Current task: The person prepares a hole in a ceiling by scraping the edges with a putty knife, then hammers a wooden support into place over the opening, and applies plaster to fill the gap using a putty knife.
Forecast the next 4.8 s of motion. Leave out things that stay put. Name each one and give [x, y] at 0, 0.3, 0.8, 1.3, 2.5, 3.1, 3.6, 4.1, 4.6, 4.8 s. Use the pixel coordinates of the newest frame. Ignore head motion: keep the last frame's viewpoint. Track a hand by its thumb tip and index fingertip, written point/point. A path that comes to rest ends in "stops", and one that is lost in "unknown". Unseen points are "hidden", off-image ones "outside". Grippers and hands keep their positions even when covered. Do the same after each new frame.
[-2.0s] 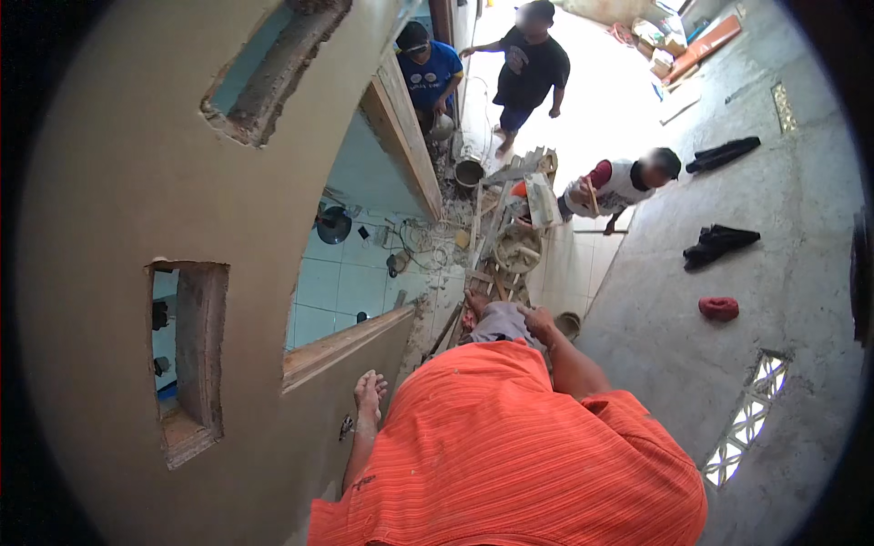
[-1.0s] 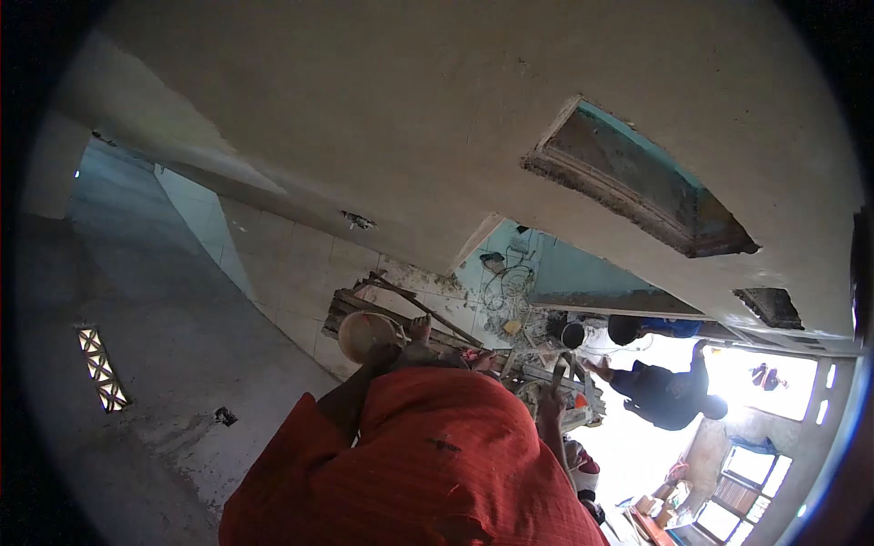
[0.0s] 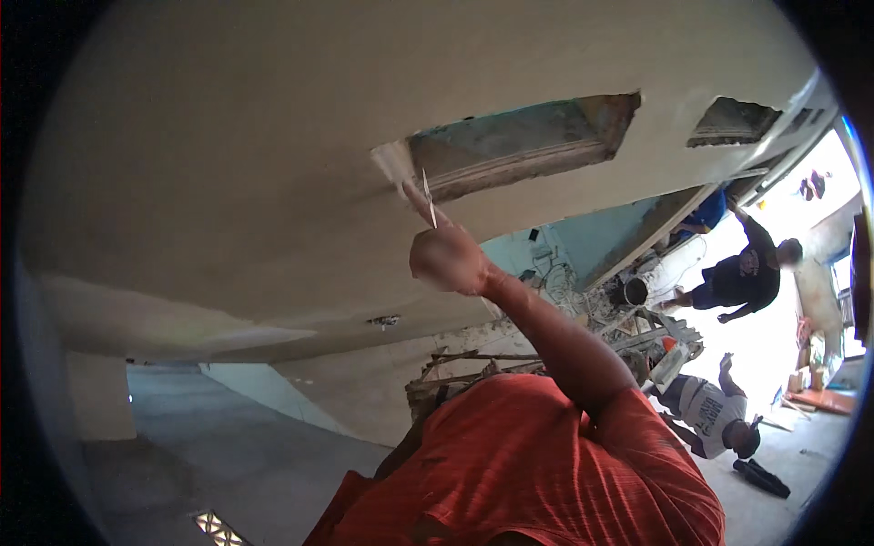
putty knife: [429, 201] [555, 238] [588, 358] [588, 388] [593, 387] [641, 264] [638, 201] [641, 193] [654, 200] [649, 196]
left hand: [449, 378]/[452, 381] [457, 363]/[459, 364] [460, 326]/[461, 327] [458, 330]/[457, 330] [467, 327]/[468, 329] [455, 266]/[443, 250] [428, 266]/[383, 243] [431, 261]/[384, 238] [428, 256]/[382, 236] [428, 250]/[381, 227]
right hand: [433, 254]/[421, 186] [542, 267]/[534, 256] [587, 375]/[588, 373] [584, 394]/[580, 399] [592, 393]/[589, 398] [636, 281]/[642, 259] [610, 215]/[611, 175] [604, 210]/[603, 178] [622, 210]/[625, 175] [608, 206]/[611, 178]

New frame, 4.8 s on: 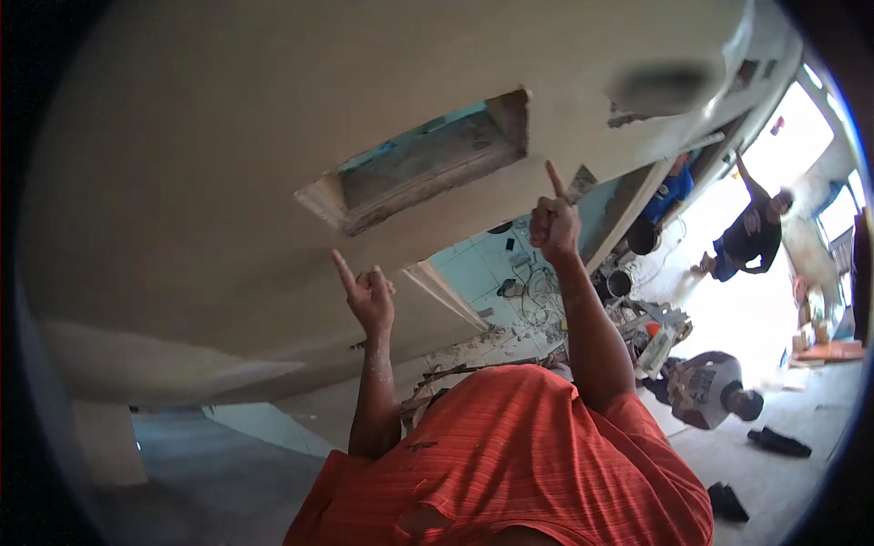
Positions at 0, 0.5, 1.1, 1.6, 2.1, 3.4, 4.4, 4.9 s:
putty knife: [580, 186] [535, 191] [524, 250] [553, 309] hidden hidden [584, 260] [575, 132]
left hand: [376, 269]/[335, 255] [370, 267]/[332, 249] [412, 318]/[389, 295] [428, 373]/[418, 356] [444, 371]/[445, 372] [403, 362]/[403, 360] [441, 133]/[427, 120] [450, 134]/[422, 121]
right hand: [540, 203]/[541, 176] [513, 215]/[505, 187] [518, 267]/[508, 233] [561, 329]/[557, 310] [591, 371]/[593, 371] [565, 375]/[564, 377] [587, 278]/[586, 264] [599, 152]/[594, 128]

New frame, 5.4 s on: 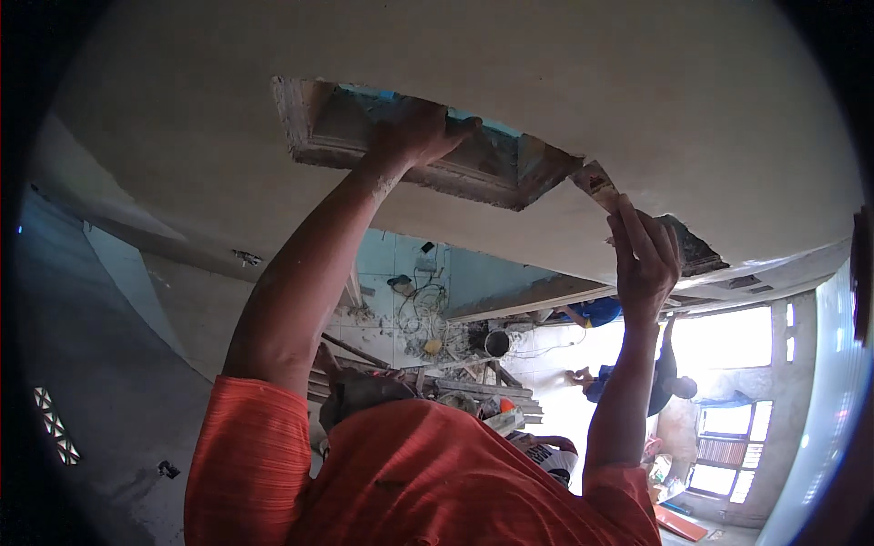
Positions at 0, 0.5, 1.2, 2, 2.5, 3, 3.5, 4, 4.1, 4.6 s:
putty knife: [601, 188] [599, 190] [599, 190] [597, 203] [590, 205] [571, 196] [582, 213] [595, 280] [596, 277] [635, 228]
right hand: [616, 224]/[622, 201] [619, 226]/[624, 203] [618, 224]/[620, 201] [612, 236]/[617, 216] [604, 236]/[608, 221] [593, 232]/[594, 217] [590, 250]/[600, 234] [586, 303]/[590, 288] [584, 301]/[591, 285] [620, 262]/[628, 245]

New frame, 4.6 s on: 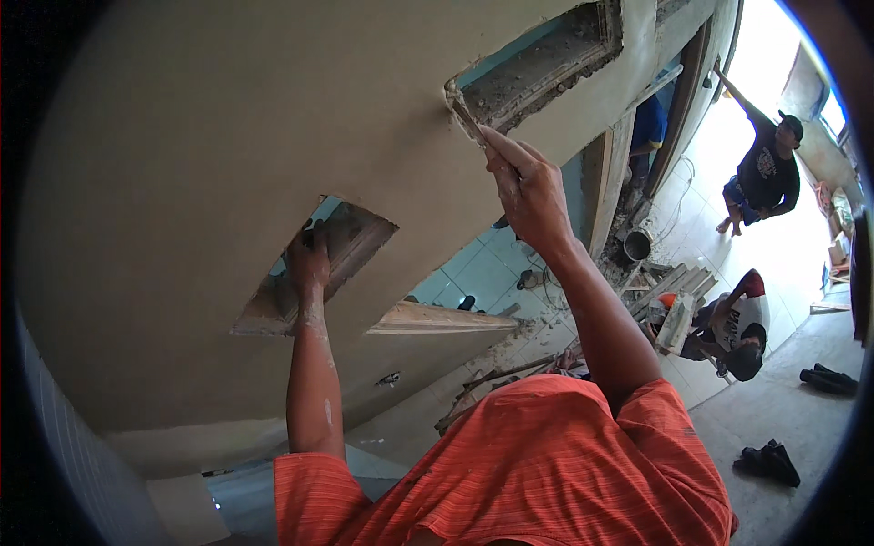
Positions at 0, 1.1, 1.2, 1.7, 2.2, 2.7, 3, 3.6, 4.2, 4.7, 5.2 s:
putty knife: [468, 120] [489, 151] [487, 151] [498, 151] [620, 92] [608, 83] [598, 84] [552, 116] [506, 154] [503, 184] [487, 115]
right hand: [495, 157]/[488, 133] [506, 182]/[500, 161] [506, 179]/[501, 159] [523, 177]/[516, 157] [617, 104]/[617, 101] [610, 96]/[602, 98] [600, 98]/[593, 102] [560, 131]/[555, 143] [515, 168]/[512, 186] [527, 215]/[524, 210] [504, 134]/[497, 133]

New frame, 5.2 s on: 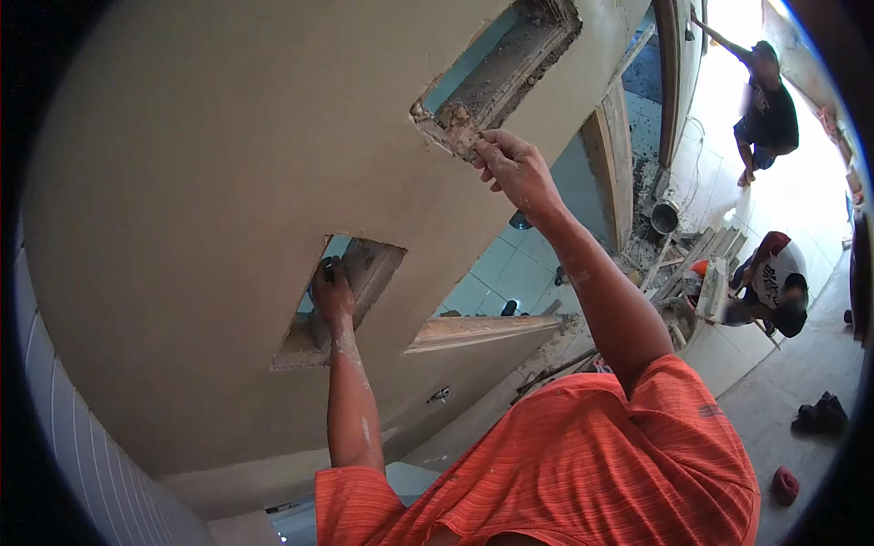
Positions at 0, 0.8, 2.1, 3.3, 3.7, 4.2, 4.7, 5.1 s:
putty knife: [462, 128] [460, 137] [430, 129] [497, 116] [586, 216] [527, 354] [422, 251] [416, 246]
left hand: [335, 259]/[331, 260] [334, 262]/[331, 262] [334, 263]/[331, 264] [337, 260]/[331, 262] [342, 253]/[338, 259] [519, 371]/[523, 343] [497, 393]/[492, 381] [515, 430]/[512, 428]
right hand: [480, 143]/[476, 143] [498, 160]/[491, 143] [461, 175]/[451, 147] [511, 158]/[502, 135] [593, 248]/[587, 250] [533, 369]/[529, 364] [446, 266]/[441, 252] [429, 259]/[421, 244]

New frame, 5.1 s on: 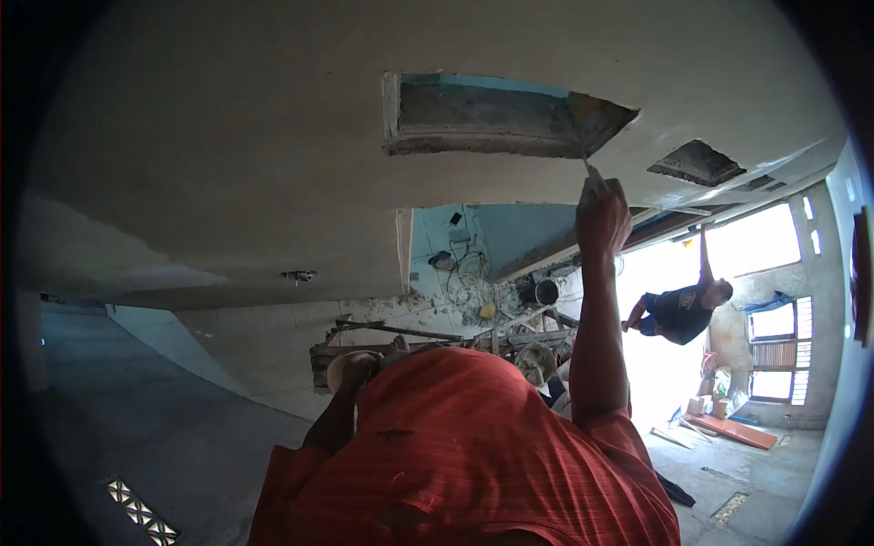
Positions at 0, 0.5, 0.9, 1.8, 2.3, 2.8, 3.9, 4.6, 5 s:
putty knife: [590, 169] [579, 168] [507, 174] [425, 297] [565, 404] [579, 438] [598, 387] [638, 324] [577, 319]
short wooden batten: hidden hidden hidden hidden [609, 409] [609, 409] [600, 258] [588, 244] [560, 274]
left hand: [377, 362]/[373, 359] [358, 364]/[357, 353] [360, 349]/[356, 337] [346, 331]/[345, 320] [376, 334]/[373, 327] [411, 325]/[402, 325] [630, 257]/[641, 272] [619, 245]/[618, 244] [566, 272]/[565, 278]
right hand: [592, 187]/[591, 172] [585, 185]/[585, 171] [518, 187]/[517, 168] [450, 311]/[440, 307] [566, 394]/[559, 394] [585, 420]/[567, 424] [598, 358]/[624, 349] [609, 317]/[616, 305] [562, 340]/[578, 329]

